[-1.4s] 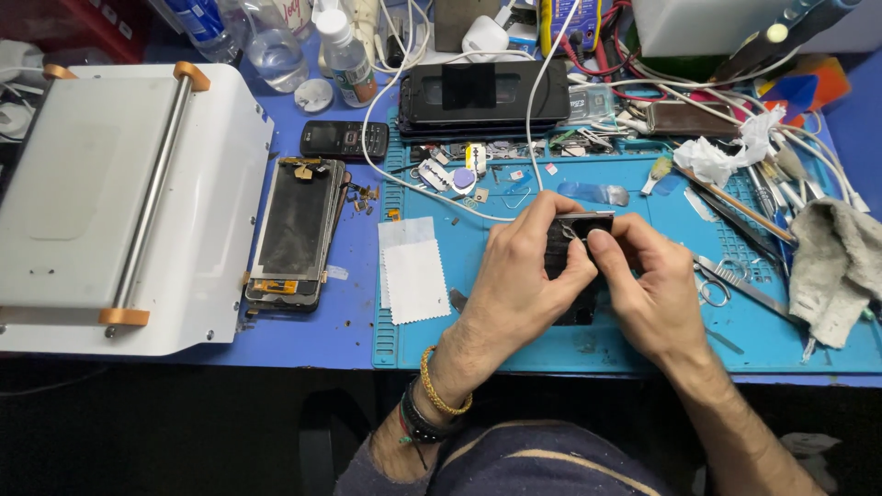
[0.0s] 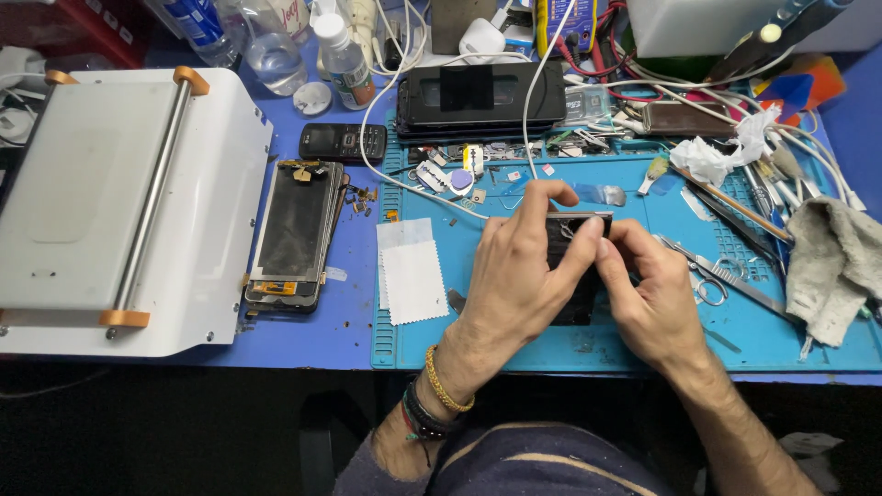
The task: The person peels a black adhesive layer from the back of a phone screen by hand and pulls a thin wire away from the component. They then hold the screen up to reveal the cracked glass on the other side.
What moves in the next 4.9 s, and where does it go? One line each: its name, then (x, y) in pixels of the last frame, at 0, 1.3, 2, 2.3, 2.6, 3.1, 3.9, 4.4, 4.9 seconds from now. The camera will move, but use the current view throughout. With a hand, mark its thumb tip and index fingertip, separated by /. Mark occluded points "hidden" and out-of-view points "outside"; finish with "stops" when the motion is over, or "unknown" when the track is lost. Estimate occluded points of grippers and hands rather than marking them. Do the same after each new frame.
left hand: (596, 228)/(571, 200) (561, 225)/(560, 213) (568, 226)/(567, 218) (555, 224)/(571, 209) (555, 203)/(548, 198) (565, 226)/(562, 217) (569, 234)/(561, 214) (586, 227)/(567, 220) (567, 240)/(566, 218)

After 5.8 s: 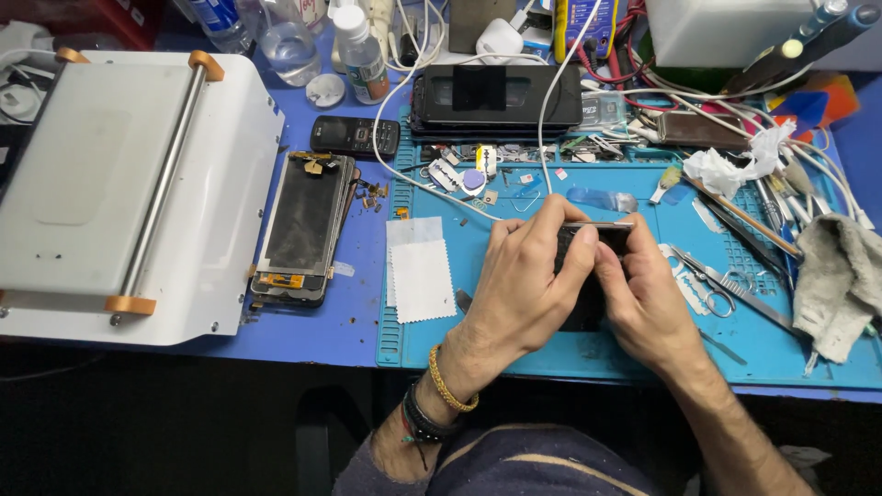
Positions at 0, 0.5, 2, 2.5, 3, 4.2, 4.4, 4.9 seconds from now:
left hand: (591, 234)/(582, 231) (587, 234)/(582, 223) (604, 237)/(581, 223) (576, 224)/(569, 224) (586, 228)/(570, 221) (573, 235)/(569, 230) (602, 240)/(578, 222) (576, 239)/(557, 235)

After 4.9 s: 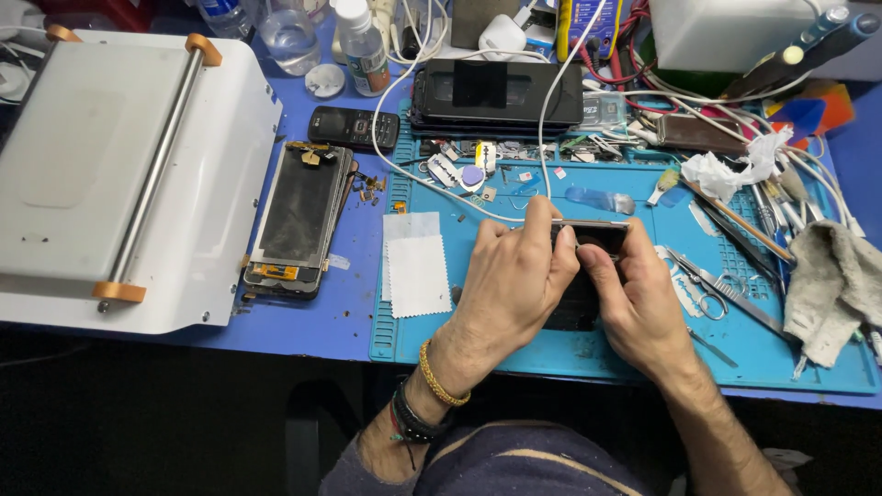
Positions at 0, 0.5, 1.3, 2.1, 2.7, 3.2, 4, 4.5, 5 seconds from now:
left hand: (570, 234)/(552, 229) (593, 236)/(564, 227) (595, 239)/(555, 235) (586, 234)/(550, 234) (566, 233)/(562, 220) (581, 243)/(560, 232) (583, 236)/(565, 239) (569, 227)/(554, 233) (566, 222)/(553, 234)

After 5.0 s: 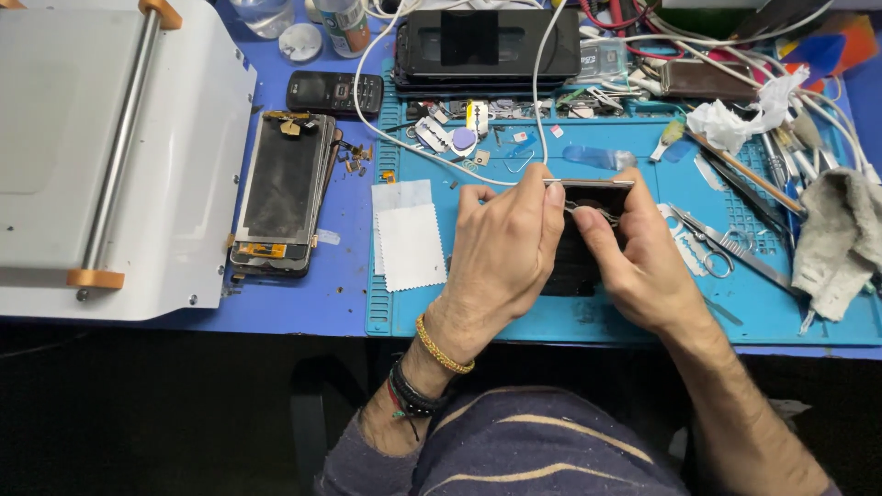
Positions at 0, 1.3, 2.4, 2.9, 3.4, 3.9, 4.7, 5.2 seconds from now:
left hand: (560, 189)/(546, 202) (560, 194)/(548, 204) (558, 196)/(544, 214) (558, 196)/(541, 214) (557, 199)/(543, 214) (527, 175)/(527, 194) (562, 193)/(556, 182) (580, 197)/(544, 194)
right hand: (580, 216)/(581, 193) (581, 213)/(578, 196) (591, 224)/(571, 200) (594, 217)/(578, 199) (600, 222)/(576, 199) (577, 212)/(580, 200) stops

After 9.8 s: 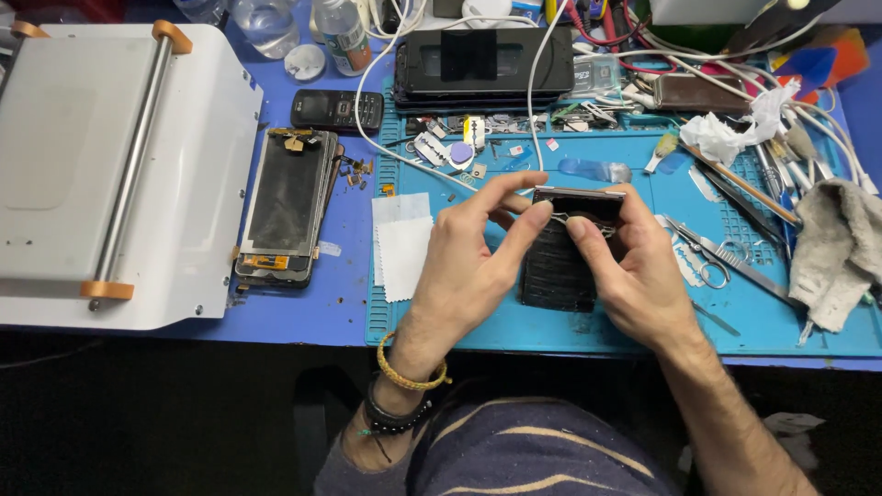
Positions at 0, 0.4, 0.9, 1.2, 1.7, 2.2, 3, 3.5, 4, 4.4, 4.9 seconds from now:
left hand: (547, 210)/(544, 184) (550, 208)/(541, 204) (530, 196)/(541, 182) (568, 203)/(546, 202) (543, 180)/(545, 183) (560, 190)/(559, 191) (572, 220)/(537, 153) (550, 189)/(553, 191) (569, 201)/(554, 194) (552, 185)/(546, 194) (554, 201)/(542, 205)

